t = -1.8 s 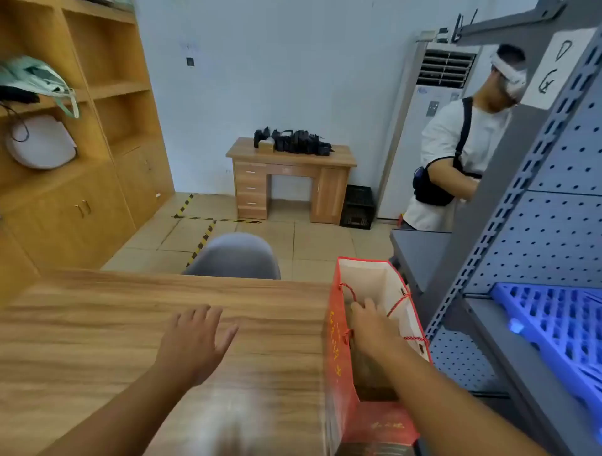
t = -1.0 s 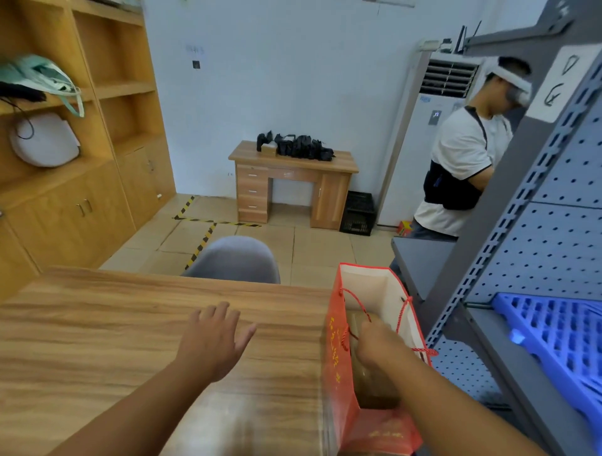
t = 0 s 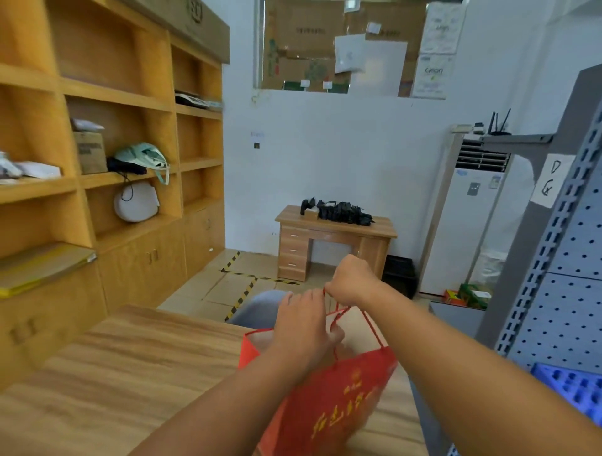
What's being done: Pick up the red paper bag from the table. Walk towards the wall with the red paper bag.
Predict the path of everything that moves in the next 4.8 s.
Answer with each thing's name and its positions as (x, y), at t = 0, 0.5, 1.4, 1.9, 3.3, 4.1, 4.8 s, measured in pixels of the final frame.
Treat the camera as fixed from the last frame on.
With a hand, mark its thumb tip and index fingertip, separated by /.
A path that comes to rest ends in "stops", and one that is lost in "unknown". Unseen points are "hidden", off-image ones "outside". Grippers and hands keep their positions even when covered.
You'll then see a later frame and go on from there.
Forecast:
red paper gift bag: (325, 395) (188, 404) outside outside outside outside outside
left hand: (337, 322)/(324, 303) (193, 296)/(188, 304) outside outside outside outside outside
right hand: (334, 287)/(338, 288) (197, 295)/(213, 300) outside outside outside outside (10, 228)/(21, 226)

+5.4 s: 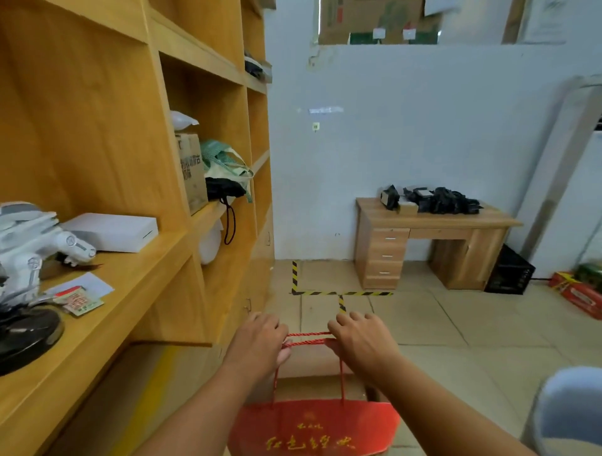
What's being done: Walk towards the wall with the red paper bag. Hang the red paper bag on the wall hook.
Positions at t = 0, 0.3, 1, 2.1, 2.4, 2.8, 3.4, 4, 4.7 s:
red paper gift bag: (312, 418) (319, 353) (304, 259) (313, 205) (311, 194) (313, 183) (314, 167) (313, 152) (316, 158)
left hand: (289, 349)/(280, 342) (298, 300)/(288, 296) (294, 225)/(288, 224) (306, 181)/(303, 180) (306, 173)/(303, 172) (309, 165)/(307, 164) (309, 149)/(306, 148) (307, 130)/(306, 130) (312, 135)/(309, 138)
right hand: (324, 339)/(331, 328) (325, 290)/(331, 285) (312, 226)/(317, 224) (318, 180)/(321, 180) (316, 170)/(319, 171) (319, 163)/(321, 164) (317, 147)/(319, 148) (318, 129)/(319, 127) (320, 137)/(321, 136)

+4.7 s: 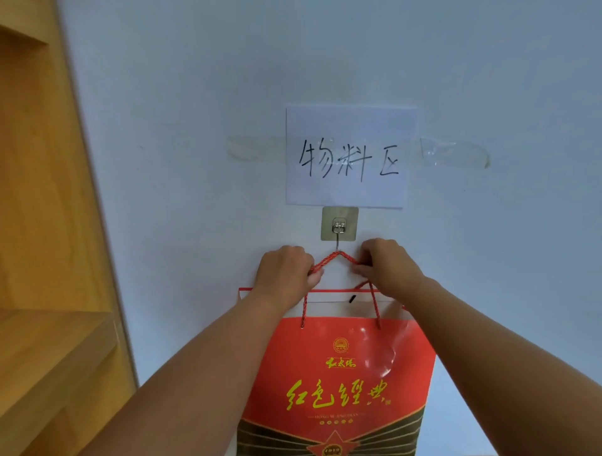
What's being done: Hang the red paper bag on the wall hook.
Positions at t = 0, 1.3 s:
red paper gift bag: (337, 381) (346, 421)
left hand: (322, 265)/(304, 273) outside/(314, 430)
right hand: (356, 269)/(366, 269) outside

